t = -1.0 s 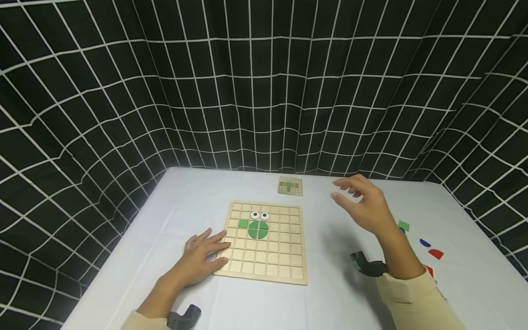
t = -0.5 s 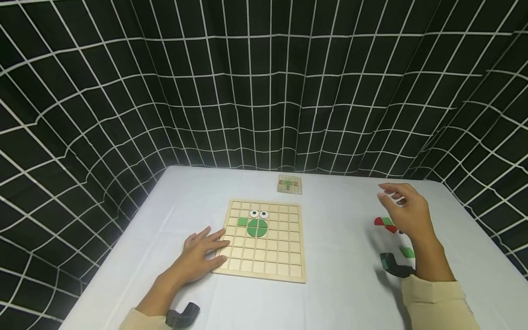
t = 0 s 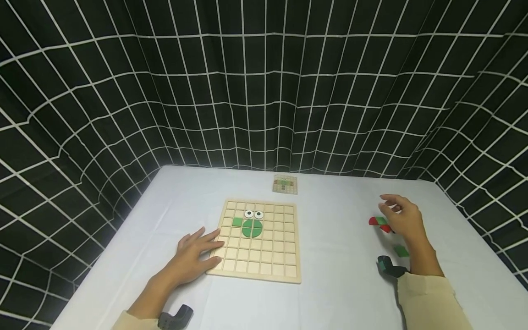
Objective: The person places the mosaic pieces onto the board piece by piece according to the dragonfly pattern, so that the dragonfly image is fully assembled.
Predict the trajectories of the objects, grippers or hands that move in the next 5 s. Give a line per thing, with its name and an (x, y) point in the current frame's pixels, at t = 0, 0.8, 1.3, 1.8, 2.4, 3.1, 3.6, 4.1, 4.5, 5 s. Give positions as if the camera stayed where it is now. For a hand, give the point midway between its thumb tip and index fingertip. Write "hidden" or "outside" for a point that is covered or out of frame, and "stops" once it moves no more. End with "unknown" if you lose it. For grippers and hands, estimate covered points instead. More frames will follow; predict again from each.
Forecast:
green square tile: (381, 220) (381, 220) (378, 221) (376, 221) (375, 217) (362, 205) (346, 201) (310, 206) (277, 211) (251, 214)
right hand: (387, 200) (386, 219) (381, 221) (382, 222) (383, 220) (370, 207) (354, 204) (319, 210) (283, 215) (257, 218)

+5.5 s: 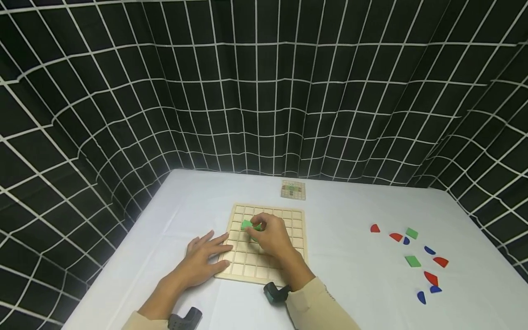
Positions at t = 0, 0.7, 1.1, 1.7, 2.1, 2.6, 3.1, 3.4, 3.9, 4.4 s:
green square tile: (247, 225) (244, 234) stops
right hand: (253, 227) (250, 235) (249, 236) (257, 222) (287, 210) (333, 205) (367, 204) (376, 210) (380, 221) (381, 227)

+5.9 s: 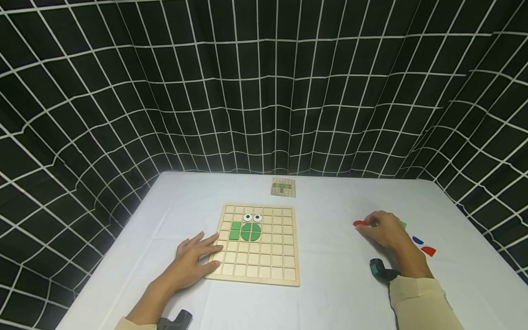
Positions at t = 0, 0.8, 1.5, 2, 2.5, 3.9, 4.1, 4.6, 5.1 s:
red quarter-circle tile: (360, 223) (354, 213) (328, 212) (290, 211) (256, 212) (226, 225) stops
right hand: (367, 227) (361, 216) (337, 217) (299, 215) (265, 215) (233, 227) (232, 228) (231, 222) (243, 206)

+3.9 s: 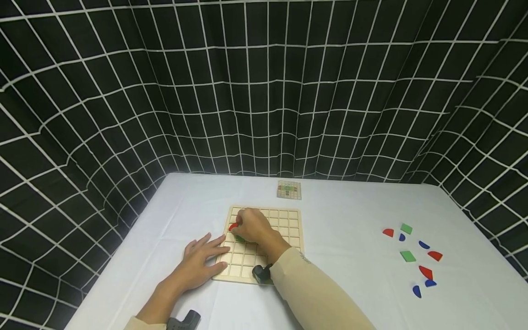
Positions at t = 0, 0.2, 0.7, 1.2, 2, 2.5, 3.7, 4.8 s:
right hand: (240, 229) (239, 229) (238, 223) (251, 207) (308, 202) (352, 205) (407, 211) (397, 236)

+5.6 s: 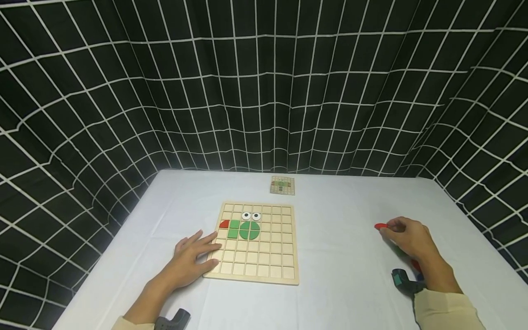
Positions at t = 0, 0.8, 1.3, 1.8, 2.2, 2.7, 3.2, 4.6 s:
red quarter-circle tile: (381, 226) (374, 210) (360, 207) (329, 210) (288, 212) (254, 213) (234, 215) (222, 233)
right hand: (391, 230) (386, 213) (372, 210) (341, 213) (298, 215) (263, 216) (243, 217) (230, 235)

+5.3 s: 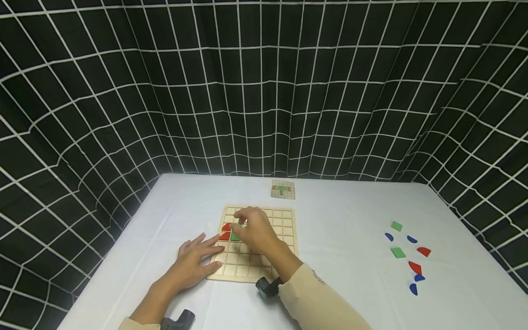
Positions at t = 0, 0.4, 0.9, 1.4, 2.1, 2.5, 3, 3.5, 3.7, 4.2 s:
green square tile: (398, 252) (398, 252) (398, 252) (398, 252) (398, 252) (398, 252) (397, 251) (397, 249) (395, 242) (377, 234)
right hand: (238, 221) (261, 210) (309, 207) (369, 216) (403, 241) (403, 252) (404, 253) (405, 253) (402, 247) (384, 236)

